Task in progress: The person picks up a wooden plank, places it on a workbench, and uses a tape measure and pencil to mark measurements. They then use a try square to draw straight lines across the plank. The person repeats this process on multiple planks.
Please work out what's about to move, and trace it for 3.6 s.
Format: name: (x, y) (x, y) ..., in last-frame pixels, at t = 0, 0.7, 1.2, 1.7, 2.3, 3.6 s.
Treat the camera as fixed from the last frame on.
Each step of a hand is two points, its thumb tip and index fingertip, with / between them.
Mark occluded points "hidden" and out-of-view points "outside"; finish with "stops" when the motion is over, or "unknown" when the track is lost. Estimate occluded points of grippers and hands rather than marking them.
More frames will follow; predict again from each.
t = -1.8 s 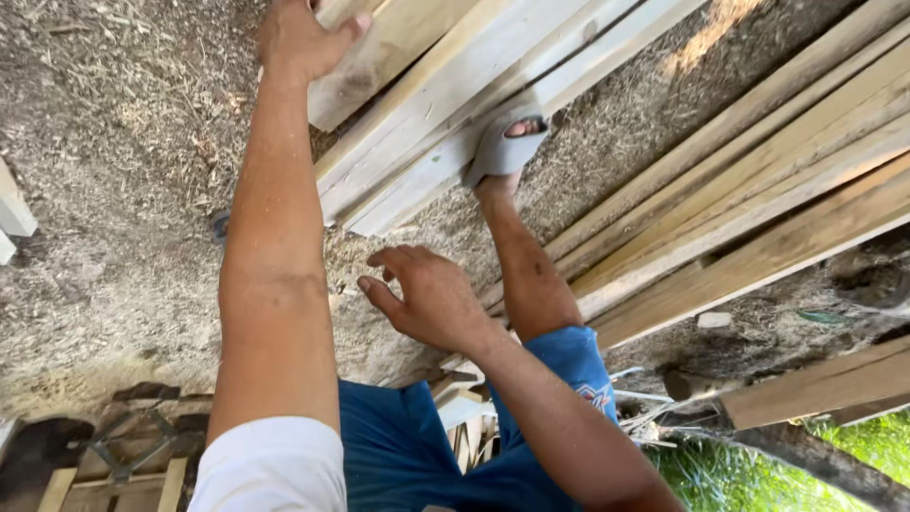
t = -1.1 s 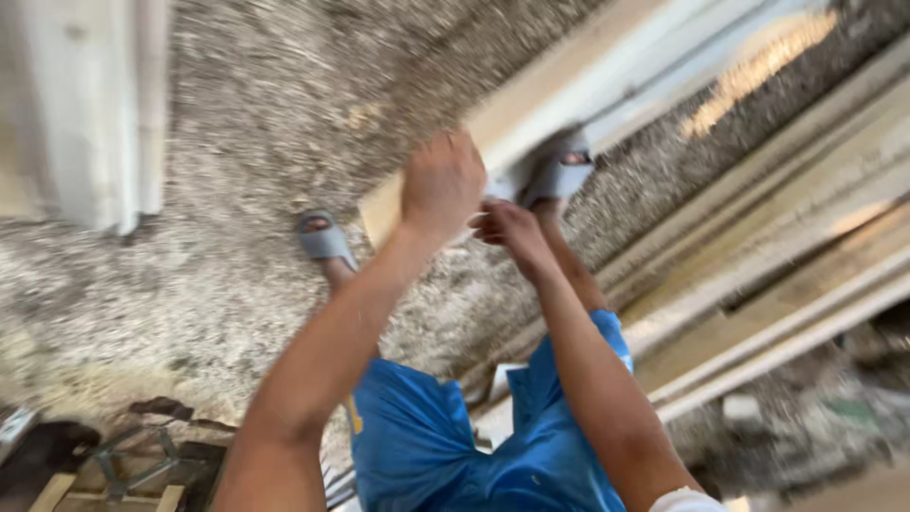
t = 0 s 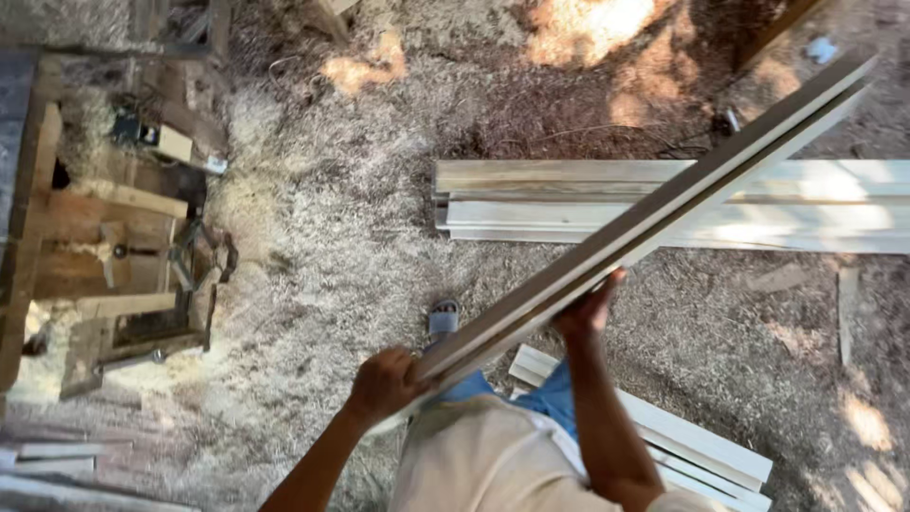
long pale wooden plank: (626, 239) (631, 67) (707, 87) outside outside outside
left hand: (432, 385)/(404, 376) (632, 95)/(680, 34) (565, 114)/(545, 92) outside outside outside
right hand: (628, 268)/(592, 243) (681, 128)/(684, 125) (636, 125)/(655, 97) outside outside outside

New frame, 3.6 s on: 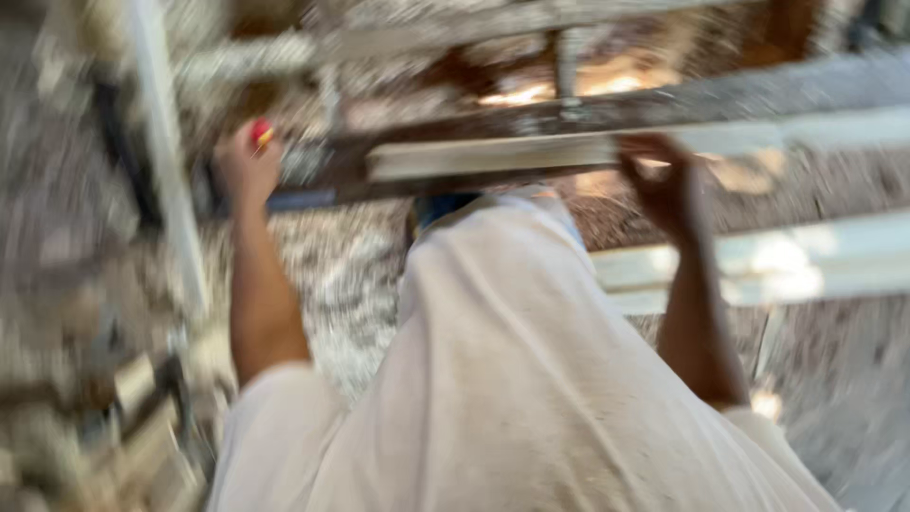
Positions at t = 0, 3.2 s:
long pale wooden plank: (675, 141) (599, 154)
right hand: (621, 155)/(621, 139) (706, 215)/(695, 211)

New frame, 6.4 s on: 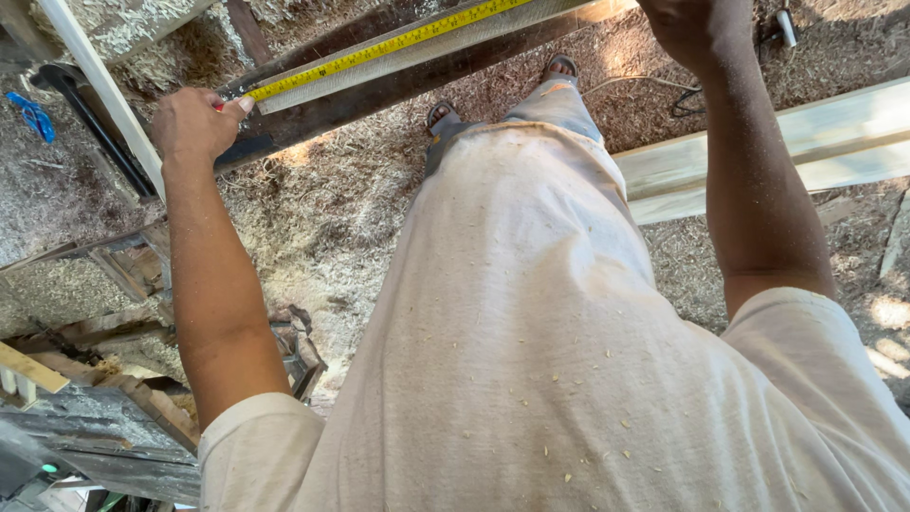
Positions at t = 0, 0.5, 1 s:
left hand: (251, 105)/(217, 108) (254, 100)/(220, 104) (261, 103)/(231, 120)

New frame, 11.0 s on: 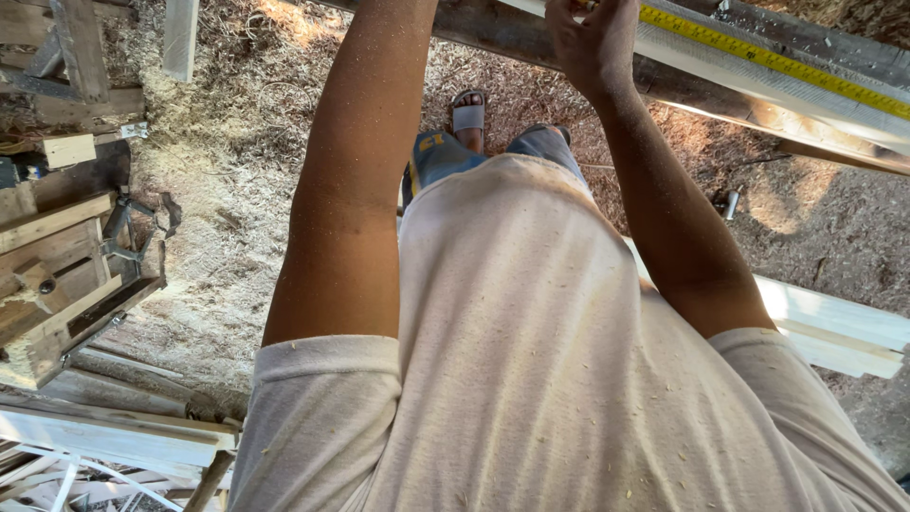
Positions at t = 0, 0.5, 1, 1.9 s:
pencil: hidden outside (690, 79) (870, 209)

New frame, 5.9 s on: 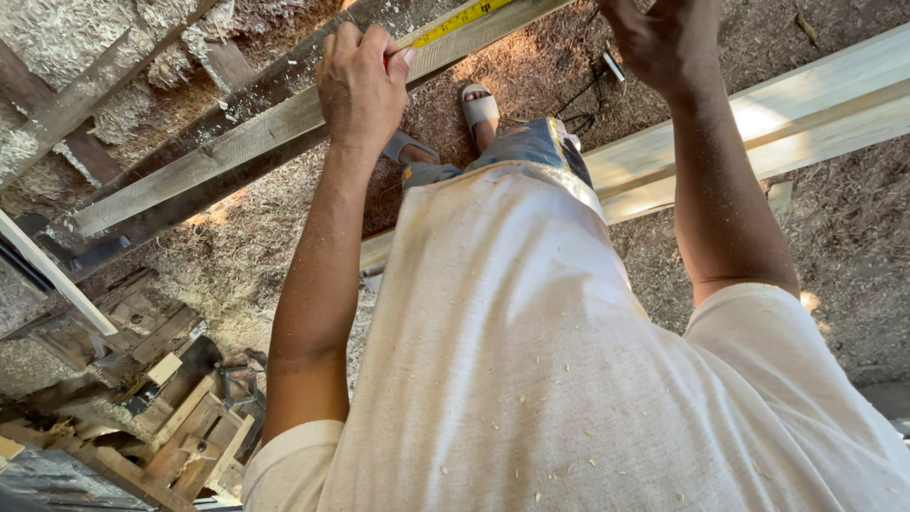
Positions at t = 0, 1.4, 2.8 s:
red tape measure with yellow blade: (390, 58) (346, 89) (153, 215)
dark metal try square: (94, 256) (94, 256) (87, 278)
pencil: hidden (638, 39) (461, 240)
left hand: (412, 55)/(390, 58) (346, 92)/(327, 76) (98, 266)/(121, 272)
right hand: (613, 2)/(612, 5) (621, 71)/(622, 77) (456, 229)/(460, 229)

